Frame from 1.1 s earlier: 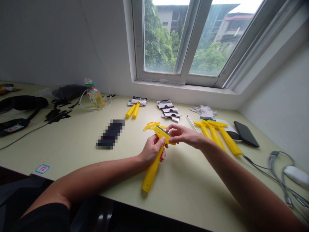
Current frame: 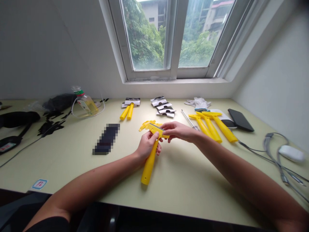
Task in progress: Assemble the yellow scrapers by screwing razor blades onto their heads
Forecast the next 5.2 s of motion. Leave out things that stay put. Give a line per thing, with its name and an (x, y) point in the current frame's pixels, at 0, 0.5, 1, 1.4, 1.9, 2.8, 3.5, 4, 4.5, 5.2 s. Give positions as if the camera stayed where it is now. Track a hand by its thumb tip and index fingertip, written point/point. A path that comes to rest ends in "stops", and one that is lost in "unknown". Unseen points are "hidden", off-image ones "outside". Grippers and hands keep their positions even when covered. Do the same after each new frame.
yellow scraper with razor blade: (153, 153) (152, 154) (152, 154) (152, 154) (151, 154) (149, 149) (152, 144) (152, 151) stops
left hand: (161, 132)/(160, 135) (160, 133)/(159, 136) (160, 132)/(160, 135) (160, 132)/(161, 136) (163, 140)/(165, 133) (162, 137)/(167, 134) (163, 126)/(160, 125) (162, 133)/(160, 133) stops
right hand: (163, 134)/(158, 132) (162, 137)/(158, 133) (163, 136)/(157, 132) (163, 137)/(159, 132) (164, 134)/(160, 130) (165, 124)/(161, 127) (193, 133)/(191, 133) (192, 133)/(191, 133) (188, 132)/(186, 134) (180, 134)/(181, 135)

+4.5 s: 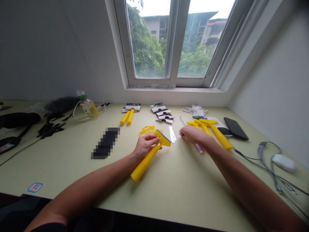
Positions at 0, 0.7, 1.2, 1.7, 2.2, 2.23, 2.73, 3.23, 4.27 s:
screwdriver with clear purple handle: (196, 144) (196, 144) (196, 144) (196, 144) (196, 144) (196, 144) (196, 144) (196, 144) (197, 114)
small dark screw: hidden (177, 139) (174, 142) hidden hidden hidden hidden hidden (159, 139)
right hand: (185, 138)/(184, 140) (178, 140)/(179, 141) (180, 140)/(175, 144) (169, 138)/(166, 139) (163, 139)/(161, 140) (163, 139)/(161, 140) (163, 139)/(162, 140) (160, 138)/(164, 137) (207, 107)/(195, 114)

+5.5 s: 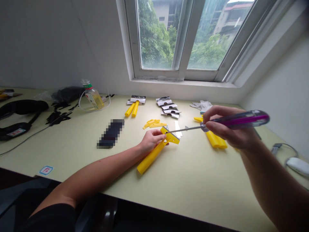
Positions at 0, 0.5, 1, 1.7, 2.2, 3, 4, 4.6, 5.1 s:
screwdriver with clear purple handle: (205, 126) (201, 124) (202, 123) (203, 120) (200, 118) (196, 118) (202, 118) (204, 120) (206, 117)
small dark screw: (166, 133) (166, 132) (162, 130) (159, 129) stops
left hand: (169, 136)/(166, 136) (169, 135)/(165, 135) (166, 132)/(163, 132) (163, 129)/(159, 130) stops
right hand: (204, 124)/(206, 124) (198, 120)/(201, 120) unknown

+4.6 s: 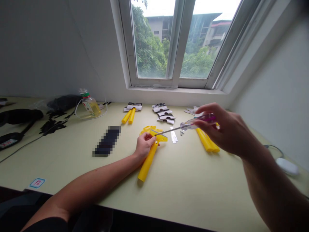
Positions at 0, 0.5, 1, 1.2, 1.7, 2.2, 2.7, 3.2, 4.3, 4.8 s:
yellow scraper with razor blade: (151, 154) (150, 153) (150, 153) (150, 155) (147, 149) (147, 150) (147, 149) (143, 153) (149, 163) (150, 162)
screwdriver with clear purple handle: (184, 126) (185, 124) (203, 123) (207, 123) (195, 141) (193, 138) stops
left hand: (158, 135)/(154, 137) (157, 135)/(153, 137) (158, 135)/(153, 136) (157, 134)/(154, 135) (152, 129)/(148, 131) (151, 134)/(146, 131) (150, 133)/(146, 129) (150, 131)/(149, 131) (160, 143)/(159, 141) (161, 143)/(160, 140)

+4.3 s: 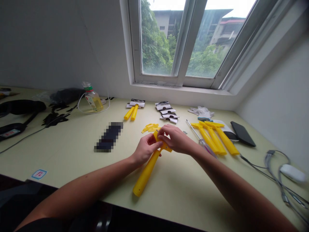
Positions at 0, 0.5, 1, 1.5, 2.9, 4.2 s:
yellow scraper with razor blade: (152, 162) (153, 161) (152, 161) (152, 161) (152, 162) (146, 155)
left hand: (164, 142)/(162, 140) (165, 143)/(164, 139) (164, 141)/(163, 138) (164, 141)/(163, 140) (165, 144)/(164, 140) (157, 134)/(150, 131)
right hand: (160, 137)/(160, 139) (160, 137)/(162, 133) (159, 136)/(159, 134) (160, 138)/(159, 139) (160, 137)/(162, 130) (187, 135)/(186, 134)

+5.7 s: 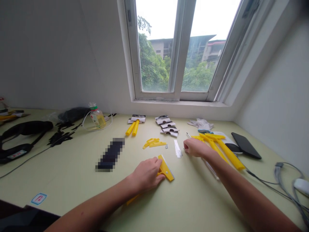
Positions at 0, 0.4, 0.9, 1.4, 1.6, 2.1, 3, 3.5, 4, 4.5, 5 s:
yellow scraper with razor blade: (150, 180) (147, 181) (146, 169) (163, 150) (163, 151) (160, 152) (159, 150) (160, 151) (162, 156) (163, 157) (162, 159)
screwdriver with clear purple handle: (203, 159) (203, 159) (203, 159) (203, 159) (203, 159) (203, 159) (203, 127) (203, 135) (217, 123) (212, 123) (213, 123)
small dark screw: hidden hidden (179, 143) (179, 130) (179, 132) hidden hidden hidden (170, 133) stops
left hand: (165, 177)/(161, 168) (156, 181)/(158, 173) (161, 170)/(161, 169) (177, 139)/(176, 138) (177, 141)/(175, 141) (171, 138)/(167, 137) (167, 136)/(163, 133) (169, 136)/(164, 134) (171, 140)/(167, 137) (173, 141)/(168, 139) (172, 140)/(169, 139)
right hand: (188, 150)/(187, 152) (189, 151)/(185, 151) (183, 143)/(181, 146) (183, 131)/(181, 132) (181, 131)/(182, 131) (184, 132)/(185, 131) (208, 127)/(196, 125) (195, 130)/(194, 132) (205, 122)/(198, 129) (200, 123)/(194, 129) (201, 124)/(196, 130)

